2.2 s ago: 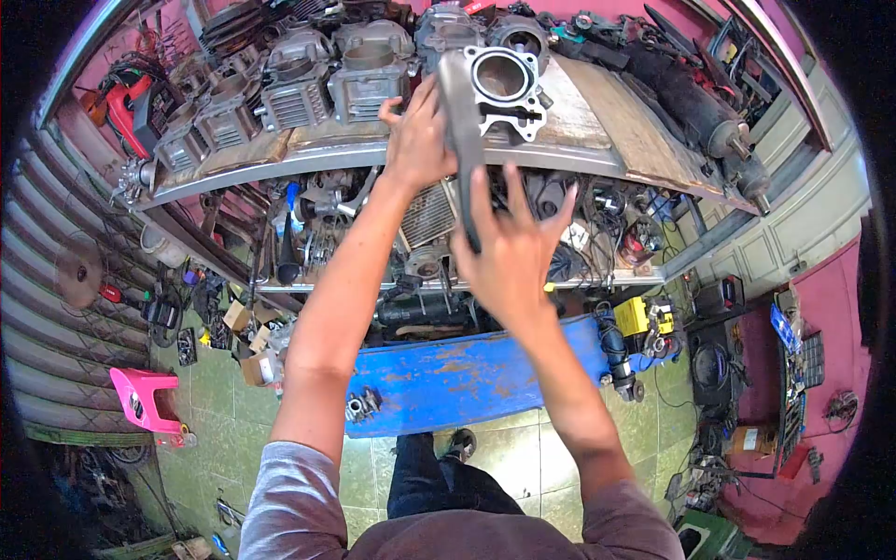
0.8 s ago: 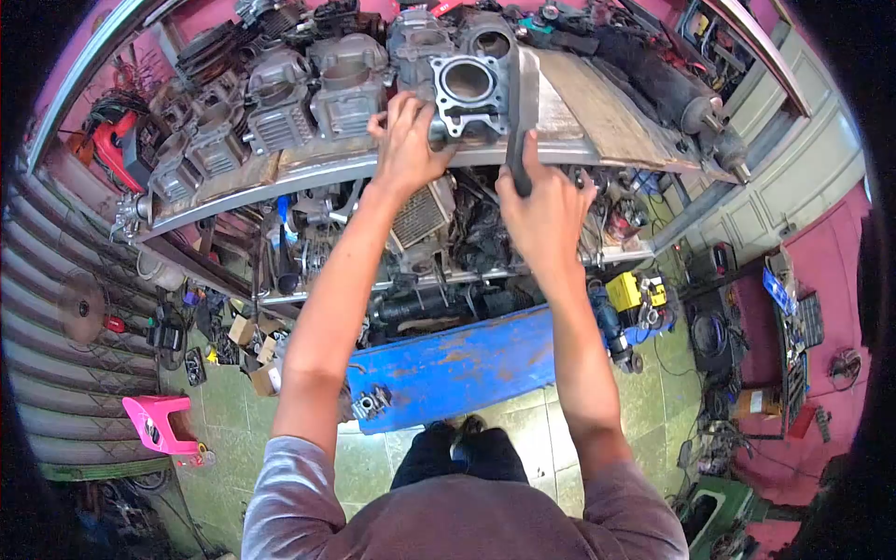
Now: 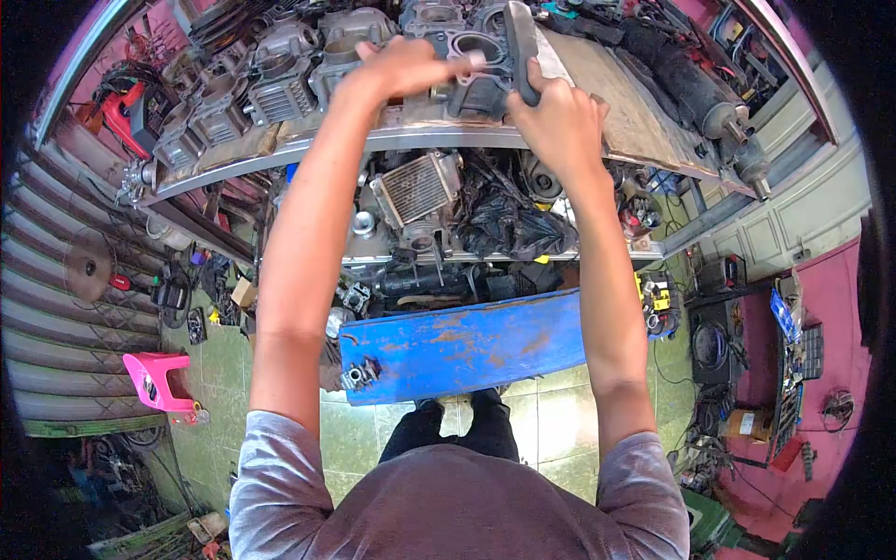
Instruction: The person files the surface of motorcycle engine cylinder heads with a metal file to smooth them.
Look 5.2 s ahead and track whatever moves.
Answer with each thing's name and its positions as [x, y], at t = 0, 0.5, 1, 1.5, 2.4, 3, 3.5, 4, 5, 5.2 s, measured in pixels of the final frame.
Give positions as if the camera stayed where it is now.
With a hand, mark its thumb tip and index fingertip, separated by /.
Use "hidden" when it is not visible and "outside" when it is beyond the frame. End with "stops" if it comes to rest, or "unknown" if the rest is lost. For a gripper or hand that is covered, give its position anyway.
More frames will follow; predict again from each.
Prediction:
long-handled wire brush: [522, 49] [525, 58] [546, 67] [546, 83] [499, 96] [485, 85] [475, 108] [491, 80] [510, 80] [508, 120]
left hand: [475, 82]/[432, 66] [467, 45]/[459, 32] [479, 48]/[476, 26] [476, 57]/[450, 25] [472, 99]/[447, 34] [469, 104]/[453, 42] [465, 112]/[454, 51] [466, 104]/[455, 43] [471, 101]/[448, 42] [471, 98]/[446, 39]
right hand: [514, 98]/[532, 65] [516, 108]/[534, 75] [539, 121]/[556, 89] [541, 145]/[562, 103] [483, 176]/[507, 121] [456, 165]/[484, 115] [449, 189]/[477, 138] [465, 164]/[496, 110] [496, 158]/[526, 103] [493, 200]/[519, 149]

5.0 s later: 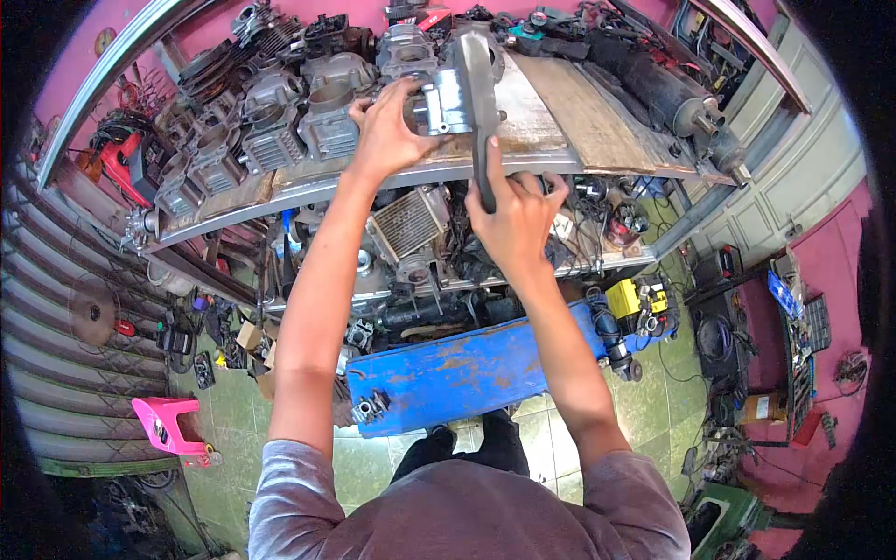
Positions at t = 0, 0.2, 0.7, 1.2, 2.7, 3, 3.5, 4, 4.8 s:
long-handled wire brush: [480, 115] [482, 153] [491, 127] [520, 171] [496, 179] [497, 176] [498, 158] [510, 148] [439, 111]
silver engine cylinder block: [454, 104] [450, 102] [452, 99] [459, 106] [440, 127] [443, 126] [443, 112] [442, 106] [434, 107]
left hand: [448, 138]/[422, 84] [447, 135]/[419, 81] [452, 136]/[422, 84] [446, 140]/[426, 88] [408, 163]/[405, 101] [407, 162]/[410, 98] [420, 151]/[402, 79] [414, 146]/[400, 71] [407, 150]/[395, 76]
right hand: [475, 189]/[496, 135] [477, 228]/[494, 179] [481, 200]/[502, 152] [501, 239]/[527, 199] [483, 240]/[503, 200] [485, 239]/[506, 199] [485, 204]/[506, 172] [497, 205]/[516, 174] [434, 184]/[450, 129]

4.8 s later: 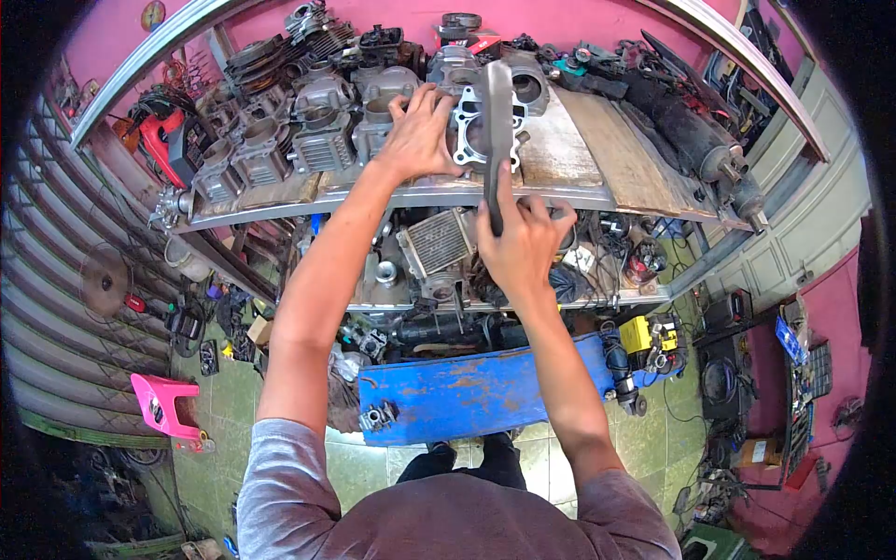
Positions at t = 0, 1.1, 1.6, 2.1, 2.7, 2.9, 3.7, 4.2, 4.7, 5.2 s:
long-handled wire brush: [497, 140] [501, 123] [531, 121] [523, 190] [566, 128] [570, 122] [551, 134] [551, 134] [551, 134] hidden
silver engine cylinder block: [486, 133] [487, 132] [487, 135] [485, 133] [479, 140] [478, 139] [463, 139] stops
left hand: [456, 171]/[453, 98] [460, 171]/[455, 98] [457, 172]/[455, 101] [458, 168]/[447, 99] [459, 170]/[440, 112] [459, 170]/[445, 112] [450, 152]/[449, 115] [443, 146]/[448, 114] [387, 262]/[394, 250] [368, 406]/[365, 399]
right hand: [485, 208]/[508, 159] [494, 184]/[515, 145] [521, 184]/[540, 148] [505, 243]/[527, 206] [560, 161]/[576, 137] [567, 154]/[590, 133] [476, 149]/[472, 118] [475, 152]/[471, 117] [404, 259]/[400, 244] [386, 416]/[372, 391]

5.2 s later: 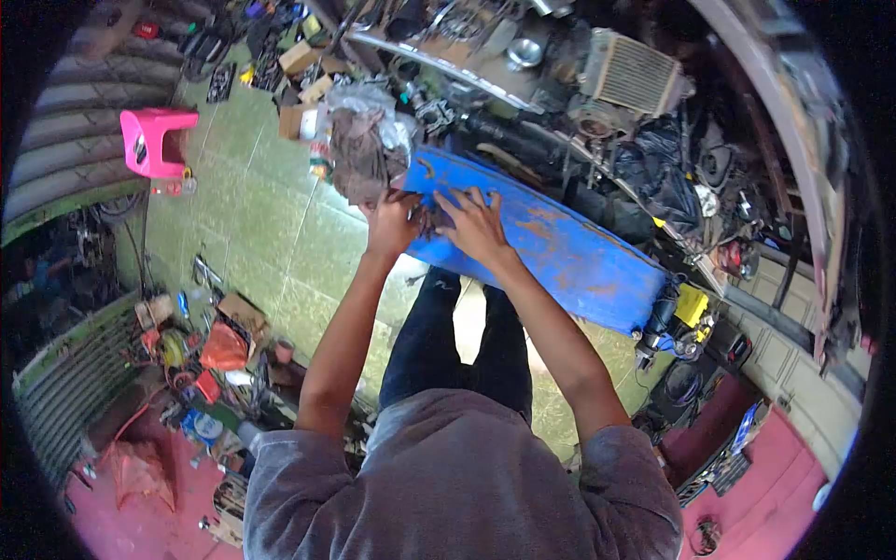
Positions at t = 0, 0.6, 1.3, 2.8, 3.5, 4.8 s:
small metal carburetor: [424, 220] [416, 222] [550, 297] [844, 189] [849, 174] [848, 202]
left hand: [423, 210]/[421, 197] [405, 241]/[401, 206] [524, 304]/[545, 276] unknown
right hand: [440, 233]/[439, 192] [433, 247]/[426, 208] [548, 325]/[565, 287] unknown

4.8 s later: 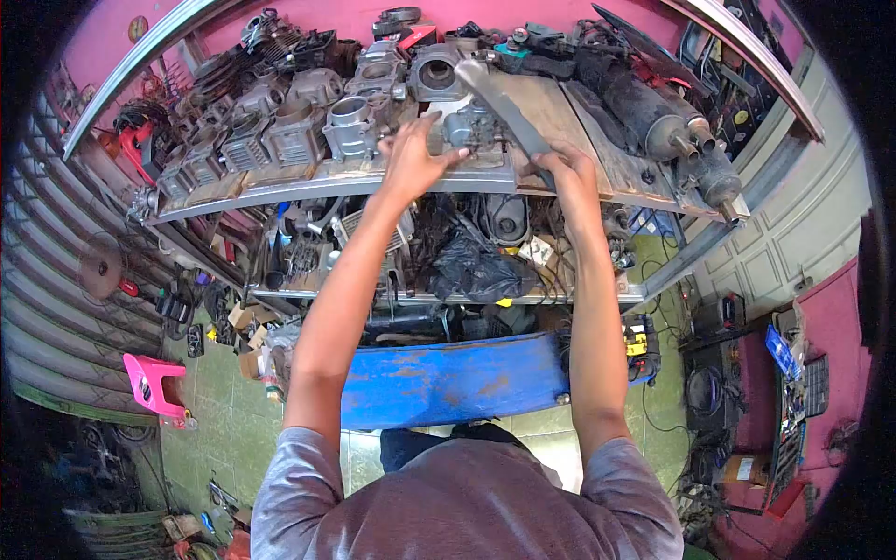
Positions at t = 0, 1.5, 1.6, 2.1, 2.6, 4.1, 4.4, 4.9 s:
long-handled wire brush: [510, 119] [480, 174] [476, 137] [497, 158] [503, 125] [491, 125] [524, 135] [496, 144]
left hand: [460, 143]/[433, 113] [454, 147]/[441, 109] [457, 146]/[446, 108] [459, 147]/[445, 107] [458, 150]/[445, 111] [457, 147]/[443, 108] [454, 138]/[455, 99] [463, 122]/[445, 93]
right hand: [530, 154]/[530, 145] [489, 233]/[493, 195] [484, 195]/[490, 154] [494, 217]/[505, 177] [496, 185]/[511, 144] [483, 186]/[500, 149] [514, 192]/[533, 157] [492, 199]/[506, 162]

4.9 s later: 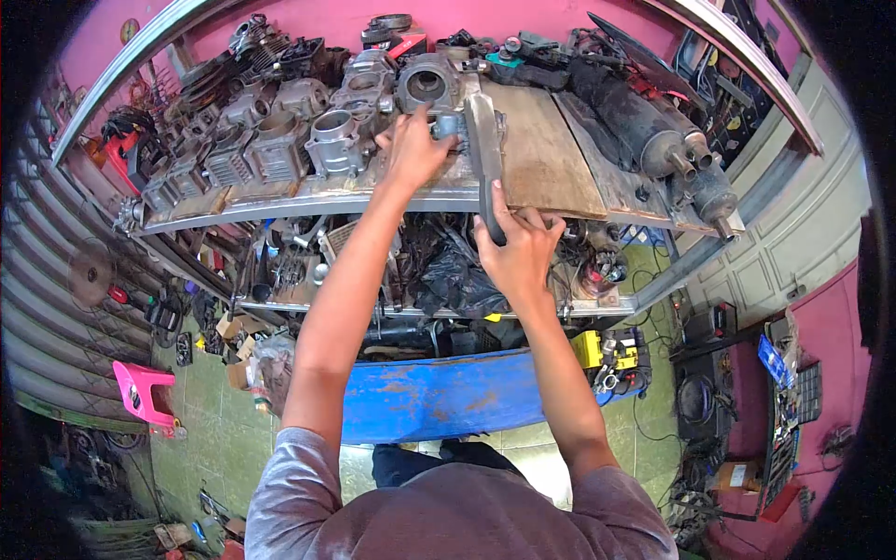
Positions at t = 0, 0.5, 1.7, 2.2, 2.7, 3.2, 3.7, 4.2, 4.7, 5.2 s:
long-handled wire brush: [484, 164] [455, 130] [469, 154] [472, 155] [495, 171] [508, 168] [521, 189] [521, 169] [477, 138] [475, 125]
small metal carburetor: [459, 127] [459, 136] [466, 138] [466, 138] [463, 141] [466, 142] [470, 139] [468, 137] [469, 130] [483, 136]
left hand: [452, 138]/[433, 106] [448, 163]/[431, 121] [456, 168]/[442, 137] [457, 169]/[442, 139] [459, 171]/[443, 140] [457, 170]/[441, 145] [454, 146]/[440, 133] [470, 168]/[449, 117] [467, 151]/[443, 113] [474, 159]/[457, 120]
right hand: [480, 222]/[495, 183] [463, 190]/[467, 146] [458, 215]/[473, 177] [465, 212]/[484, 171] [484, 228]/[504, 190] [495, 227]/[518, 188] [514, 247]/[538, 218] [511, 234]/[538, 208] [485, 193]/[489, 147] [479, 182]/[481, 137]

